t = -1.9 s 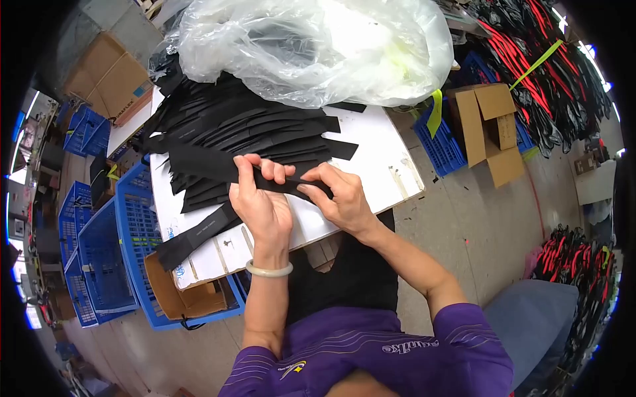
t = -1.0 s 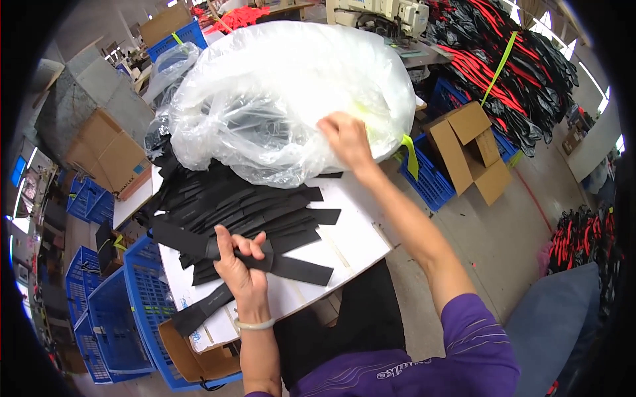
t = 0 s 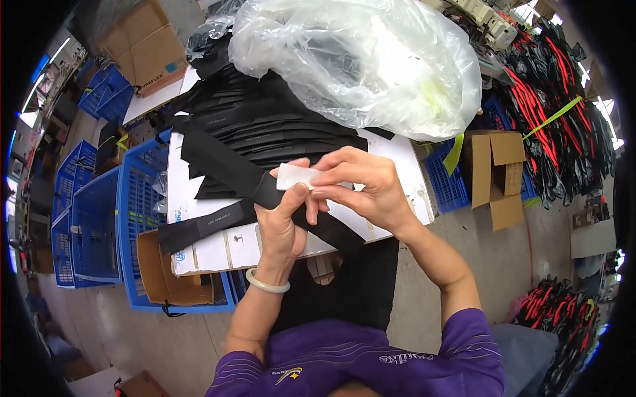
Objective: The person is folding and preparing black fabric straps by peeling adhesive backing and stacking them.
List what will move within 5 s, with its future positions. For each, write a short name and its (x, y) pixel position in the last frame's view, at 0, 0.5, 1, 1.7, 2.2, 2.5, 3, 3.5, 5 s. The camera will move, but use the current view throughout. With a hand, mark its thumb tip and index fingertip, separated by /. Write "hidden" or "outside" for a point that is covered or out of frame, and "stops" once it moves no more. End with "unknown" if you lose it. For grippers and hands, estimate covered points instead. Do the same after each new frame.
black fabric strap: (276, 194) (253, 202) (263, 202) (260, 203) (256, 201) (261, 202) (309, 237) (297, 224) (343, 226)
white padding strip: (306, 179) (311, 206) (318, 231) (298, 227) hidden hidden hidden hidden hidden
left hand: (303, 182)/(303, 161) (222, 166)/(249, 178) (230, 166)/(257, 180) (222, 168)/(247, 178) (223, 165)/(246, 177) (250, 175)/(262, 190) (345, 244)/(335, 244) (304, 217)/(314, 226) (345, 257)/(359, 231)
right hand: (321, 194)/(320, 179) (317, 222)/(330, 209) (306, 230)/(325, 225) (308, 236)/(312, 228) (298, 249)/(292, 224) (309, 251)/(308, 228) (331, 261)/(337, 254) (327, 264)/(336, 252) (377, 242)/(379, 227)

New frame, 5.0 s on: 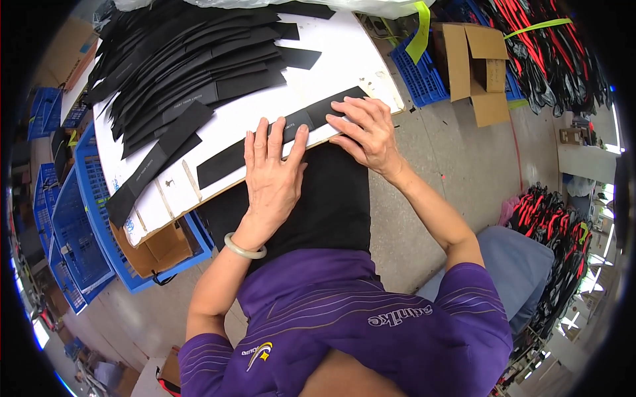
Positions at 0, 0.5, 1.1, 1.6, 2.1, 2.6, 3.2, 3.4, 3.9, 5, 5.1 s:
black fabric strap: (286, 129) (279, 133) (281, 131) (278, 132) (279, 134) (282, 134) (284, 135) (273, 139) (273, 138) (164, 153) (154, 165)
left hand: (298, 167)/(306, 131) (305, 162)/(306, 129) (306, 155)/(307, 128) (300, 157)/(306, 126) (307, 154)/(311, 126) (301, 158)/(308, 126) (316, 157)/(319, 130) (317, 142)/(311, 119) (321, 152)/(316, 125) (183, 163)/(182, 137) (171, 174)/(168, 154)
right hand: (335, 141)/(332, 122) (334, 140)/(332, 121) (337, 140)/(334, 121) (334, 139)/(332, 121) (343, 133)/(339, 115) (357, 99)/(351, 85) (267, 132)/(261, 120) (228, 160)/(221, 148) (221, 166)/(223, 155) (265, 48)/(264, 46) (205, 46)/(204, 42)

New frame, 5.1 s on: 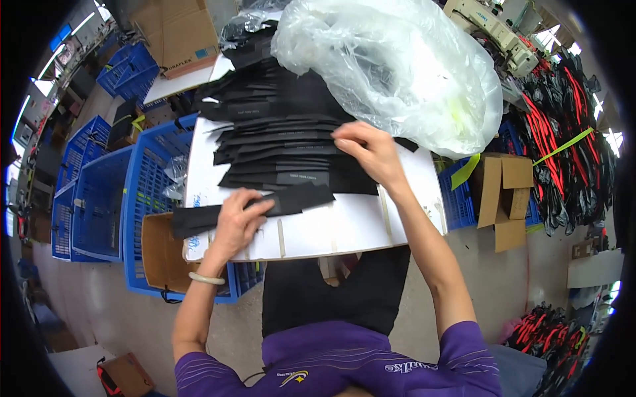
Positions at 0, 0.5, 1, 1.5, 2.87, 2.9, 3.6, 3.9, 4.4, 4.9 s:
black fabric strap: hidden hidden (324, 171) (341, 197) (324, 165) (327, 168) (328, 172) (318, 185) (304, 187) (312, 191)
white padding strip: hidden hidden hidden hidden hidden hidden (360, 150) (343, 168) (355, 191) (360, 223)
left hand: (262, 221)/(271, 206) (278, 218)/(276, 198) (309, 169)/(316, 170) (342, 176)/(353, 174) (330, 137)/(325, 151) (330, 138)/(325, 153) (354, 162)/(352, 148) (340, 177)/(341, 163) (267, 149)/(299, 162) (277, 153)/(303, 170)
right hand: (342, 143)/(340, 139) (305, 113)/(310, 111) (362, 196)/(358, 192) (364, 224)/(370, 227) (425, 104)/(427, 103) (432, 94)/(435, 92) (366, 164)/(369, 150) (356, 194)/(359, 178) (361, 206)/(373, 200) (348, 220)/(369, 218)

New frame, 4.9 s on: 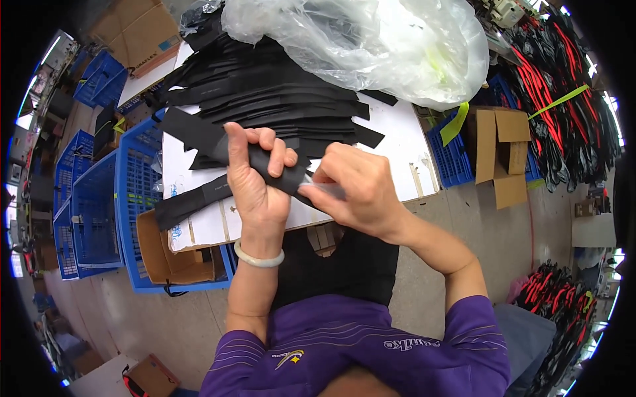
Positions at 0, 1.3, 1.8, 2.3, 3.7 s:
black fabric strap: (263, 162) (259, 162) (295, 188) (296, 190) (342, 184)
left hand: (218, 130)/(250, 142) (216, 129)/(245, 144) (324, 183)/(304, 185) (330, 192)/(307, 191) (336, 229)/(350, 194)
right hand: (309, 187)/(331, 182) (301, 218)/(296, 183) (325, 223)/(330, 210) (327, 231)/(337, 215) (371, 198)/(369, 188)

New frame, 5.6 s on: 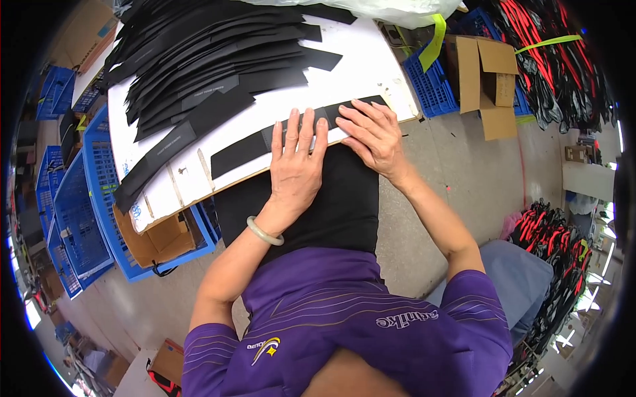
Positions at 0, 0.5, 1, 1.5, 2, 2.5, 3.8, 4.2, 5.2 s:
black fabric strap: (298, 129) (297, 128) (292, 132) (300, 131) (298, 132) (290, 132) (167, 142) (169, 154) (154, 161)
left hand: (315, 155)/(323, 122) (317, 154)/(324, 123) (324, 148)/(324, 119) (325, 155)/(330, 124) (322, 158)/(326, 126) (331, 154)/(334, 122) (180, 165)/(173, 139) (185, 166)/(179, 145) (174, 86)/(188, 67)
right hand: (346, 140)/(342, 122) (346, 140)/(342, 123) (262, 148)/(251, 133) (248, 154)/(251, 144) (240, 156)/(243, 146) (243, 149)/(245, 138) (230, 77)/(228, 67) (211, 40)/(214, 31) (242, 95)/(250, 86)

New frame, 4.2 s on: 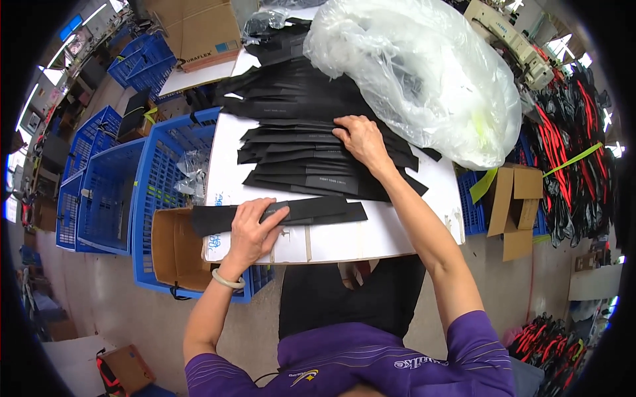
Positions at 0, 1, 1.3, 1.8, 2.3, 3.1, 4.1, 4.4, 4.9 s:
black fabric strap: hidden (350, 185) (368, 206) (380, 175) (403, 160) (353, 192) (354, 198) (332, 202) (344, 201)
white padding strip: hidden hidden hidden hidden hidden hidden (394, 188) (382, 195) (386, 200)
left hand: (279, 227)/(286, 210) (341, 176)/(350, 165) (367, 183)/(378, 180) (364, 146)/(382, 154) (383, 130)/(400, 130) (345, 153)/(355, 184) (371, 190)/(373, 166) (343, 194)/(352, 175) (365, 194)/(359, 177)
right hand: (336, 132)/(339, 124) (380, 207)/(383, 201) (390, 223)/(393, 222) (400, 198)/(406, 188) (405, 196)/(421, 175) (454, 109)/(453, 109) (398, 211)/(409, 186) (395, 223)/(422, 179) (425, 227)/(424, 220)

